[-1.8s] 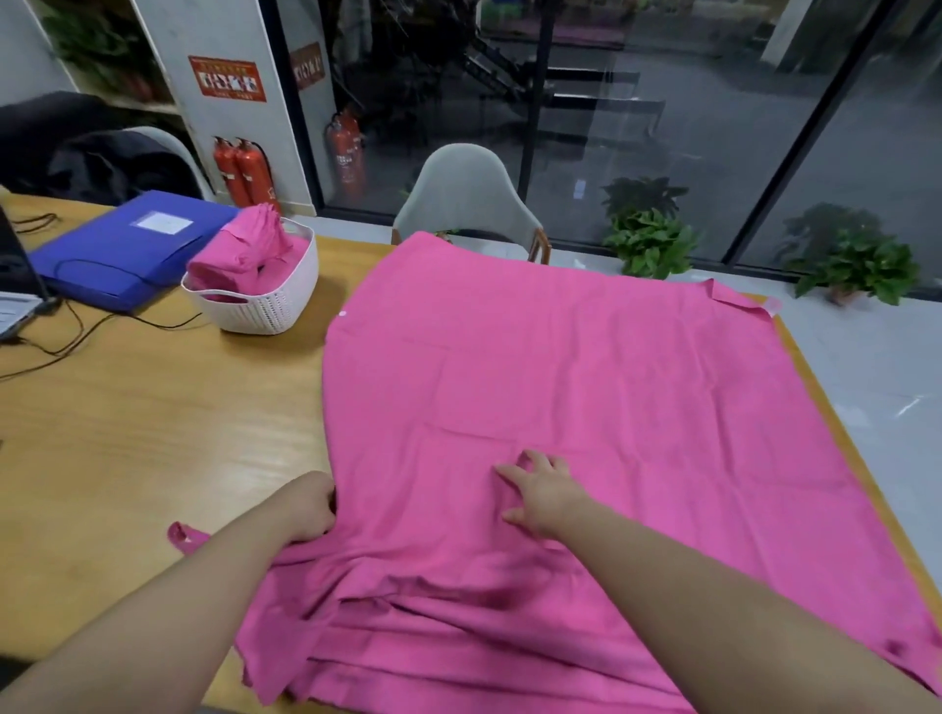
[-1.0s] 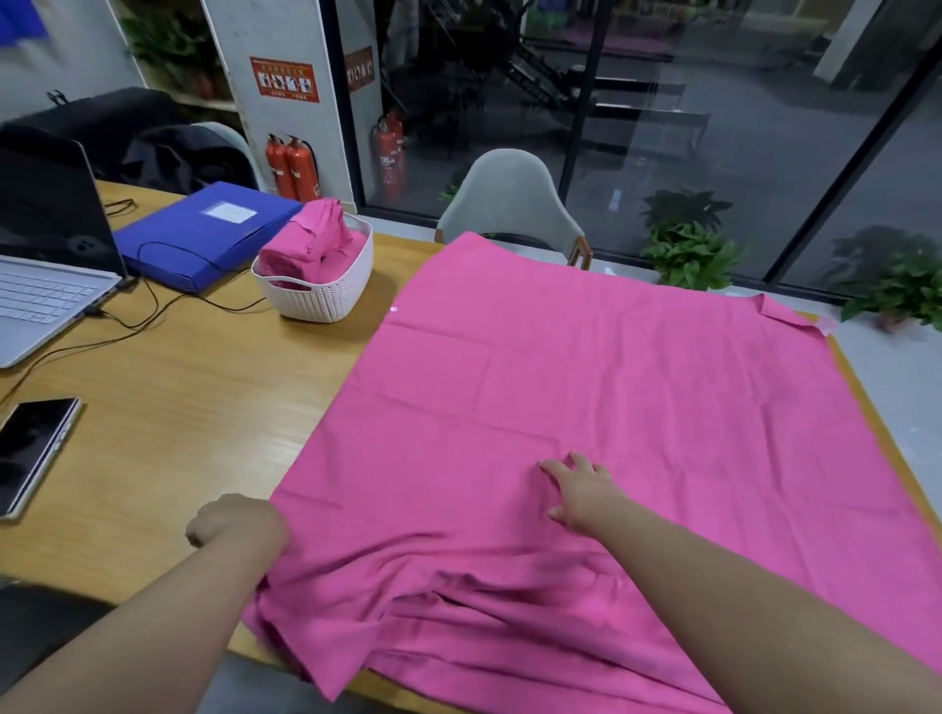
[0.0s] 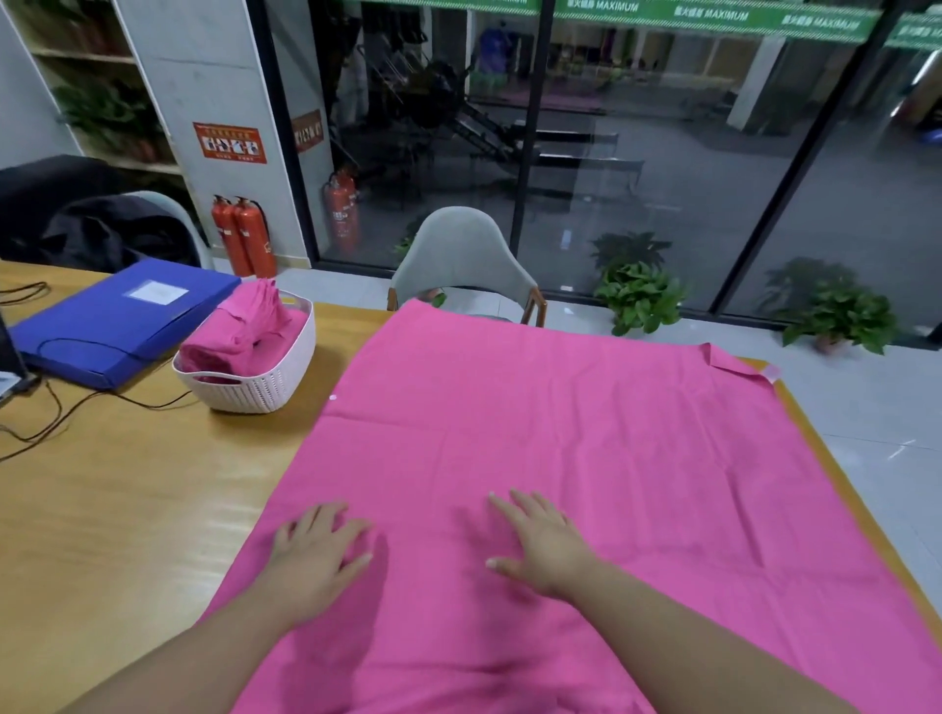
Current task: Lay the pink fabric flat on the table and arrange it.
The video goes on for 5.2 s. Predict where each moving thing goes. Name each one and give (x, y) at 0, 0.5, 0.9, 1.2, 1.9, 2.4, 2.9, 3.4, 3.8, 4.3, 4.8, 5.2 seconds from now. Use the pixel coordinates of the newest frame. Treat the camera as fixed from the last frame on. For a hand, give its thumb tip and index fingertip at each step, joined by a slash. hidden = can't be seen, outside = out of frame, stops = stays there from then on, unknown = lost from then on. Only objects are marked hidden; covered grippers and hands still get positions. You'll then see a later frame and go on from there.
large pink fabric sheet: (567, 515) (528, 447) (500, 430) (500, 428) (515, 440) (517, 440) (504, 436) (531, 444) (578, 462) (599, 477) (586, 522) (580, 556)
left hand: (380, 552)/(375, 516) (376, 377)/(346, 357) (398, 337)/(386, 344) (372, 314)/(374, 300) (465, 361)/(452, 340) (395, 328)/(374, 315) (368, 317)/(384, 304) (507, 384)/(500, 363) (587, 392)/(576, 368) (618, 418)/(603, 390) outside/(684, 685) outside
right hand: (484, 558)/(491, 487) (490, 399)/(498, 368) (505, 380)/(509, 360) (506, 380)/(509, 359) (510, 385)/(511, 363) (510, 389)/(511, 366) (509, 388)/(511, 364) (514, 385)/(520, 360) (673, 400)/(688, 380) (718, 439)/(733, 414) (657, 539)/(641, 493) (631, 586)/(635, 527)

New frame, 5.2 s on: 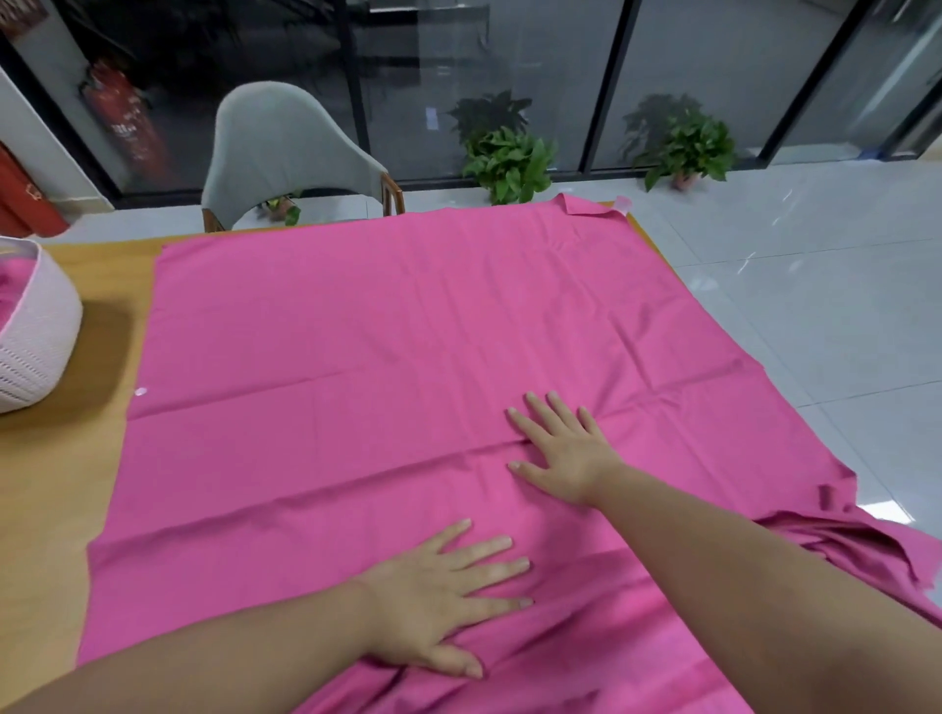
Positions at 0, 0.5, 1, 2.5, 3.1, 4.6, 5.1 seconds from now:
large pink fabric sheet: (456, 449) (445, 486) (452, 451) (461, 333) (473, 360) (476, 525) (487, 545)
left hand: (474, 663)/(508, 589) (412, 678)/(460, 594) (481, 476)/(469, 453) (455, 286)/(443, 256) (502, 311)/(483, 283) outside/(337, 630) outside
right hand: (508, 461)/(509, 403) (484, 490)/(500, 430) (555, 402)/(557, 363) (548, 267)/(555, 240) (572, 353)/(565, 321) (819, 629)/(772, 579) (852, 654)/(882, 668)

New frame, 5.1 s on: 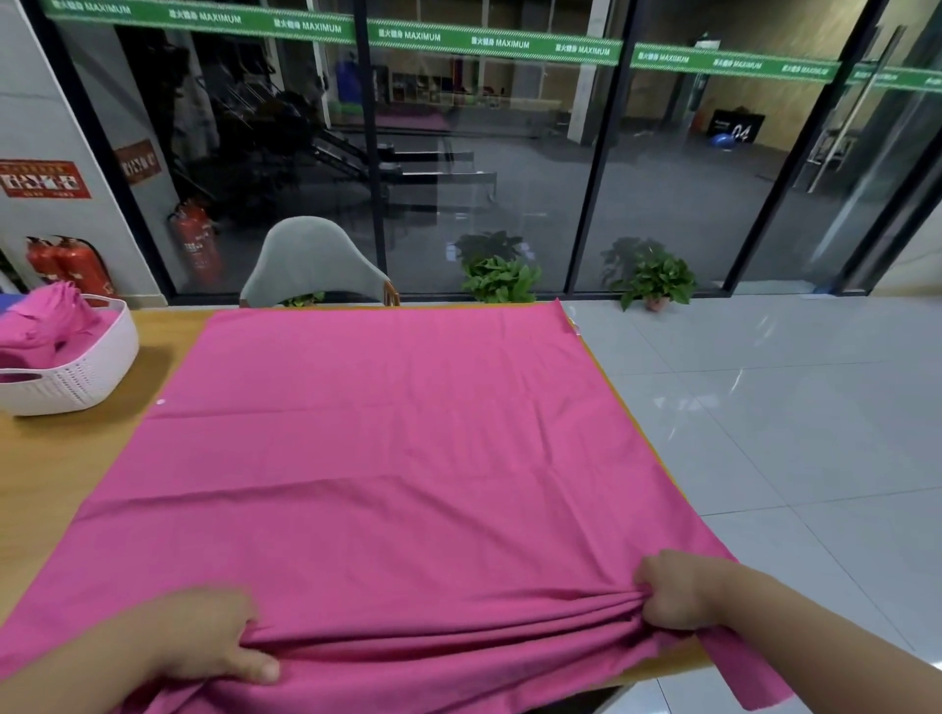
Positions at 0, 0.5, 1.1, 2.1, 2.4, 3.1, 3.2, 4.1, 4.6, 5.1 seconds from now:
large pink fabric sheet: (383, 493) (380, 493) (390, 486) (389, 448) (385, 362) (392, 351) (392, 353) (339, 370) (339, 367) (346, 371)
left hand: (282, 670)/(239, 634) (222, 667)/(199, 664) (238, 468)/(237, 475) (192, 393)/(168, 395) (170, 220)/(180, 226) (243, 304)/(247, 299) (243, 314)/(246, 307) (216, 317)/(205, 322) (206, 307)/(205, 311) (223, 314)/(211, 323)
right hand: (657, 604)/(669, 606) (654, 592)/(667, 598) (583, 472)/(597, 484) (609, 359)/(597, 362) (603, 253)/(591, 251) (522, 298)/(522, 301) (517, 306)/(521, 304) (353, 321)/(354, 313) (352, 320)/(353, 312) (357, 313)/(364, 311)

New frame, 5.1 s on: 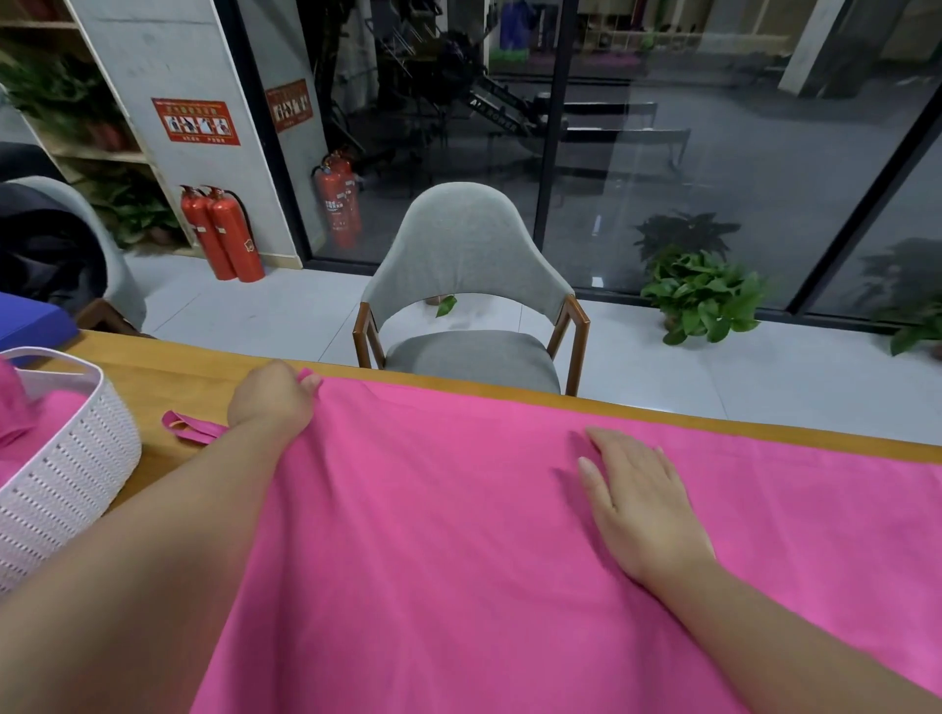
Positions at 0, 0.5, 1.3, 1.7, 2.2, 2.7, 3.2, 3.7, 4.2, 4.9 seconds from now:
large pink fabric sheet: (530, 567) (503, 559) (496, 563) (516, 572) (602, 603) (658, 609) (689, 615) (727, 636) (737, 666) outside
left hand: (313, 374)/(293, 385) (290, 364)/(279, 369) (293, 363)/(288, 371) (327, 369)/(338, 364) (618, 472)/(586, 421) (615, 469)/(589, 417) (610, 471)/(589, 419) (608, 471)/(587, 420) (684, 487)/(652, 437) unknown
right hand: (588, 461)/(583, 422) (573, 418)/(597, 429) (589, 396)/(586, 395) (565, 405)/(578, 429) (775, 461)/(756, 433) (908, 467)/(904, 457) (927, 458)/(928, 453) outside outside unknown

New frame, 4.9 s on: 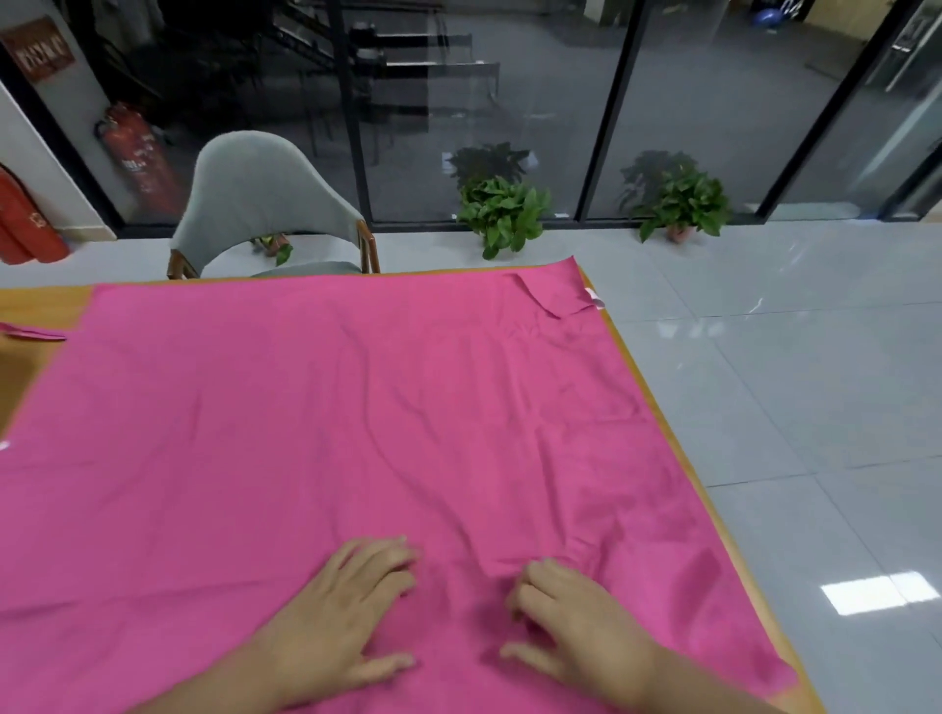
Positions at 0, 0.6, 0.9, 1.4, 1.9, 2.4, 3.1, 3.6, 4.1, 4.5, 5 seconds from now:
large pink fabric sheet: (368, 478) (358, 540) (360, 593) (378, 522) (403, 440) (435, 412) (441, 409) (464, 407) (465, 406) (455, 411) (447, 413)
left hand: (414, 667)/(411, 595) outside outside (426, 502)/(433, 479) (466, 378)/(461, 348) (464, 374)/(457, 344) (463, 314)/(457, 304) (488, 297)/(477, 305) (482, 287)/(470, 291) (447, 290)/(437, 300) (413, 296)/(389, 298)
right hand: (495, 647)/(516, 613) outside outside (582, 507)/(564, 501) (588, 352)/(579, 326) (589, 289)/(591, 304) (609, 303)/(604, 300) (587, 291)/(590, 304) stops

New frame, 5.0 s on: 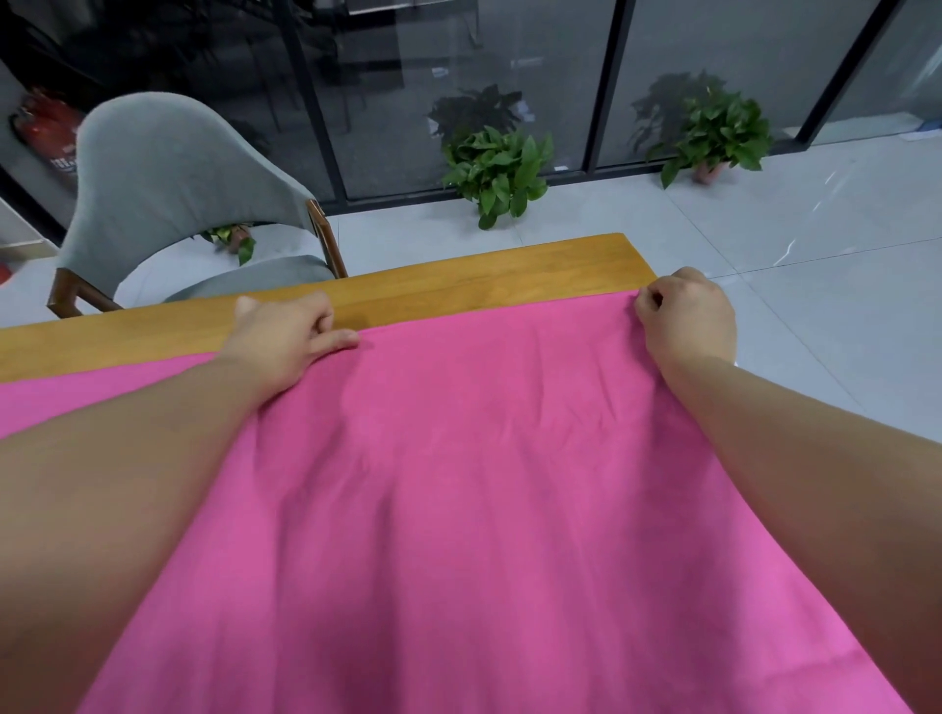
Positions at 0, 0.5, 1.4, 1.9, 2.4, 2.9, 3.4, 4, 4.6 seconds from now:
large pink fabric sheet: (434, 515) (422, 509) (330, 664) outside outside outside outside outside outside
left hand: (359, 323)/(318, 333) (298, 306)/(266, 325) outside/(556, 549) outside outside outside outside unknown
right hand: (656, 285)/(660, 307) (654, 288)/(661, 307) outside/(605, 647) outside outside outside unknown

